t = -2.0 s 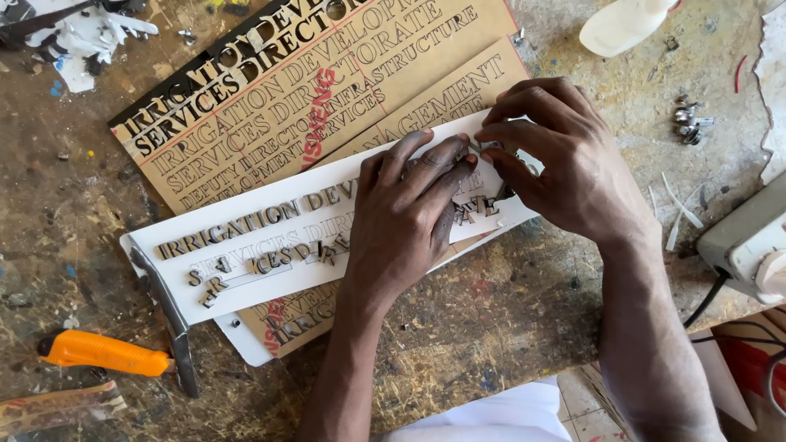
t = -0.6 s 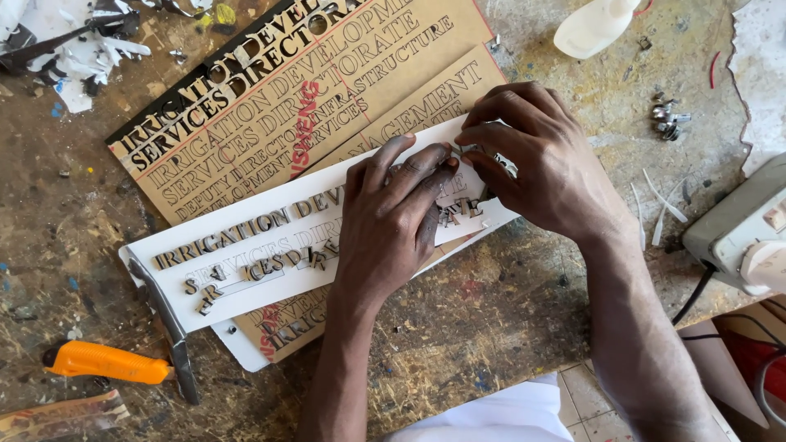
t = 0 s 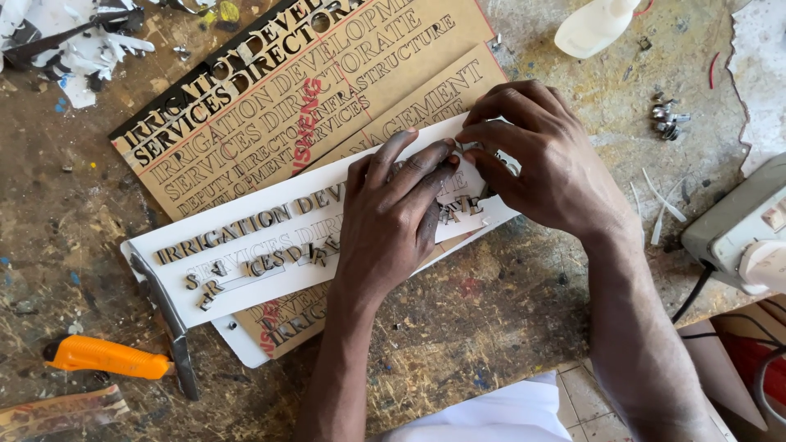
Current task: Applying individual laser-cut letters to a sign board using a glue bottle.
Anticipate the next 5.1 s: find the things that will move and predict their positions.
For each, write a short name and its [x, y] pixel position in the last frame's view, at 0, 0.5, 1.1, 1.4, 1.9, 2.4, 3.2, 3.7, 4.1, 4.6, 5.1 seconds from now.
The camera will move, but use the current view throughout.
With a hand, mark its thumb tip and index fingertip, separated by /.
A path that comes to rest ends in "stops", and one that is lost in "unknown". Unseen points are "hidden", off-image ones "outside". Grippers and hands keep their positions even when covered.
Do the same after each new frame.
left hand: [433, 193]/[454, 168] [433, 193]/[455, 166] [434, 193]/[455, 162] [435, 191]/[454, 163] [435, 197]/[458, 167] [438, 196]/[466, 157] stops

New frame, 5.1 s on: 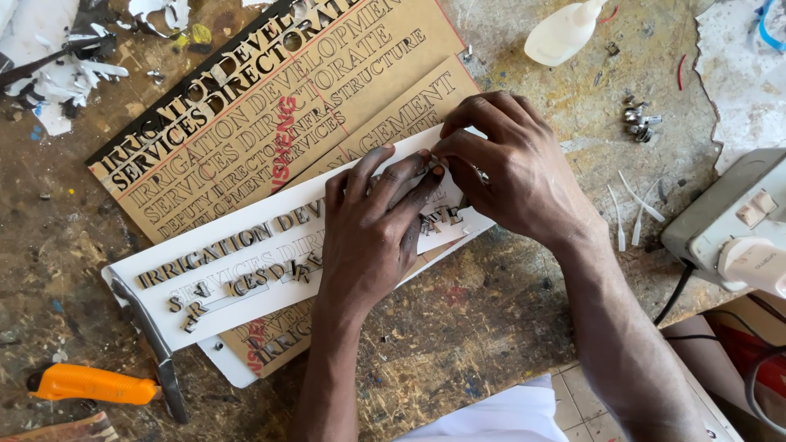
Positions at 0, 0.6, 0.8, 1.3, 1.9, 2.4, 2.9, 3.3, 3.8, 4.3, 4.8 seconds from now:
left hand: [421, 210]/[438, 169] [416, 211]/[438, 170] [435, 217]/[438, 171] [410, 200]/[428, 176] [410, 202]/[426, 176] [415, 202]/[430, 166] [418, 206]/[430, 171] [412, 204]/[435, 165] [415, 198]/[419, 156] [400, 182]/[414, 163] [413, 163]/[406, 156]
right hand: [436, 152]/[438, 152] [436, 155]/[437, 151] [434, 155]/[438, 150] [434, 155]/[438, 152] [435, 160]/[433, 150] [439, 157]/[434, 150] [437, 156]/[435, 148] [476, 114]/[472, 111] [631, 40]/[650, 46] [606, 55]/[612, 64] [440, 169]/[429, 145]

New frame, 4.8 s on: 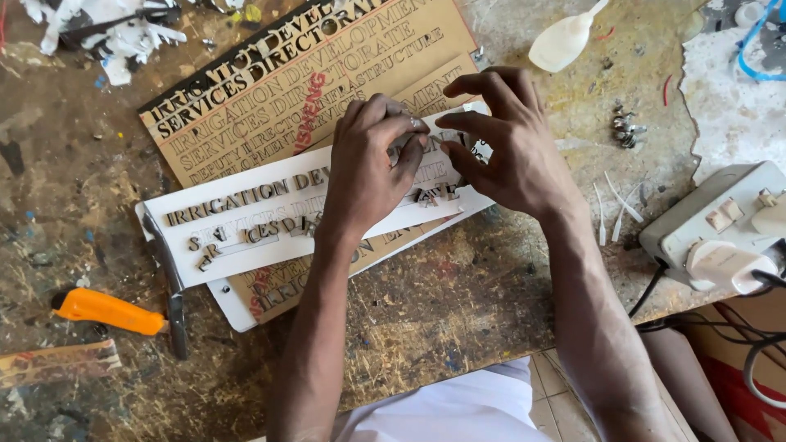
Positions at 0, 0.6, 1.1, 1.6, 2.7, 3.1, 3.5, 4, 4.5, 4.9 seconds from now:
left hand: [421, 141]/[416, 134] [424, 148]/[420, 132] [433, 151]/[421, 139] [427, 158]/[427, 140] [406, 175]/[426, 154] [412, 172]/[430, 153] stops

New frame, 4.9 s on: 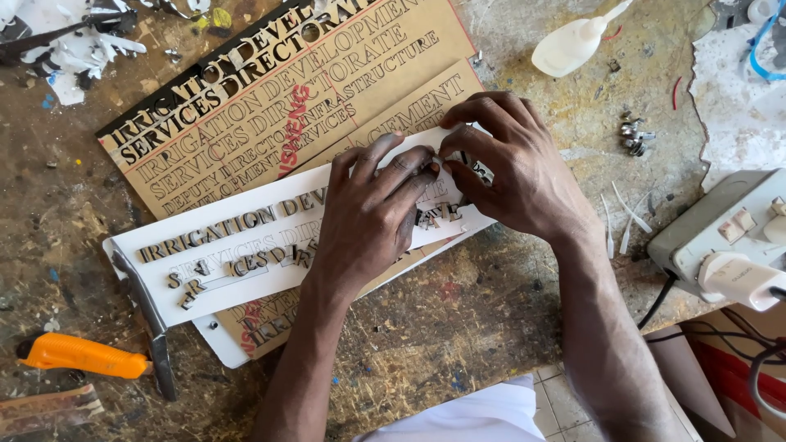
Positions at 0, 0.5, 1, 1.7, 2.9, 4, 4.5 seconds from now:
white plastic glue bottle: [567, 48] [567, 48] [567, 48] [572, 51] [550, 73] [548, 71] [569, 70]
left hand: [409, 188]/[429, 174] [411, 190]/[433, 172] [408, 189]/[436, 167] [414, 189]/[437, 162] [437, 179]/[421, 153] [442, 169]/[433, 146] [435, 168]/[429, 154]
right hand: [442, 158]/[442, 152] [441, 159]/[442, 147] [613, 88]/[678, 48] [558, 58]/[581, 25] [541, 86]/[571, 57] [536, 85]/[567, 58] [544, 86]/[565, 53]

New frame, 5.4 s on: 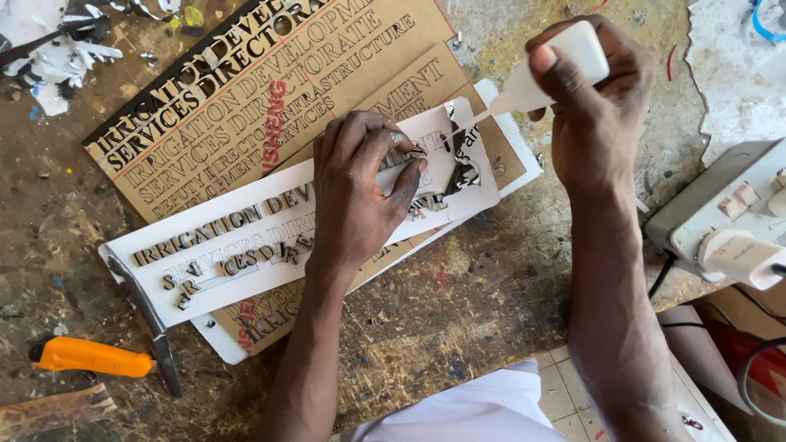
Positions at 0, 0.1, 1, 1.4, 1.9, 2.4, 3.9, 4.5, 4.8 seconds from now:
white plastic glue bottle: [555, 69] [541, 75] [525, 82] [524, 82] [524, 83] [519, 84] [525, 83] [513, 85] [511, 87]
small dark laser-cut letter N: [416, 152] [417, 151] [415, 150] [409, 140] [406, 137] [403, 135] stops
left hand: [418, 162]/[406, 156] [420, 162]/[404, 157] [424, 159]/[406, 154] [412, 151]/[402, 138] [409, 147]/[400, 138] [408, 149]/[401, 140] stops
right hand: [539, 57]/[541, 56] [521, 65]/[524, 64] [493, 74]/[503, 70] [492, 75]/[501, 72] [490, 74]/[502, 74] [489, 77]/[500, 75] [494, 73]/[505, 77] [488, 82]/[499, 78] [484, 84]/[497, 80]

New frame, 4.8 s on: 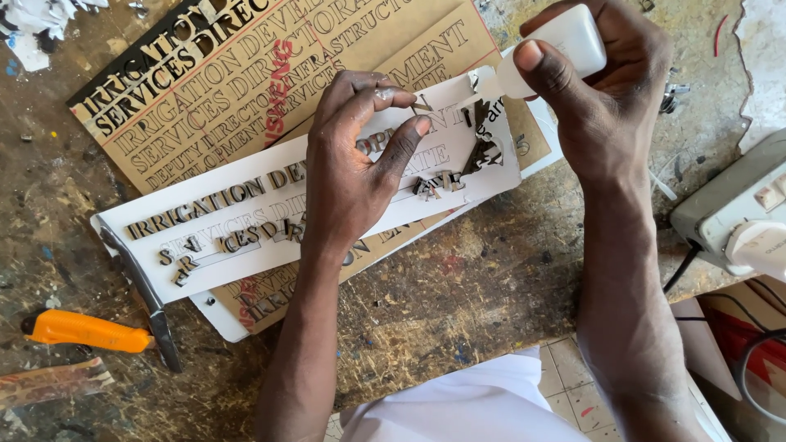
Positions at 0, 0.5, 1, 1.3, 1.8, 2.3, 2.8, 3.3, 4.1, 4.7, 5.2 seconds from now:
white plastic glue bottle: [551, 54] [552, 57] [575, 42] [569, 44] [579, 43] [609, 0] outside stops
small dark laser-cut letter N: [421, 103] [421, 103] [421, 103] [421, 103] [425, 104] [428, 104] [432, 111] [435, 114] [439, 120] [433, 120] [431, 121]
left hand: [423, 120]/[417, 110] [424, 120]/[418, 109] [423, 120]/[417, 110] [423, 119]/[417, 108] [423, 121]/[420, 109] [427, 120]/[417, 101] [431, 124]/[423, 102] [433, 125]/[422, 103] [420, 124]/[424, 112] [418, 116]/[416, 113] [401, 126]/[422, 113]
right hand: [521, 49]/[532, 46] [519, 54]/[529, 45] [551, 23]/[557, 40] [541, 27]/[544, 34] [556, 21]/[562, 38] outside [655, 19]/outside [445, 130]/[443, 90] [448, 132]/[444, 103] stops

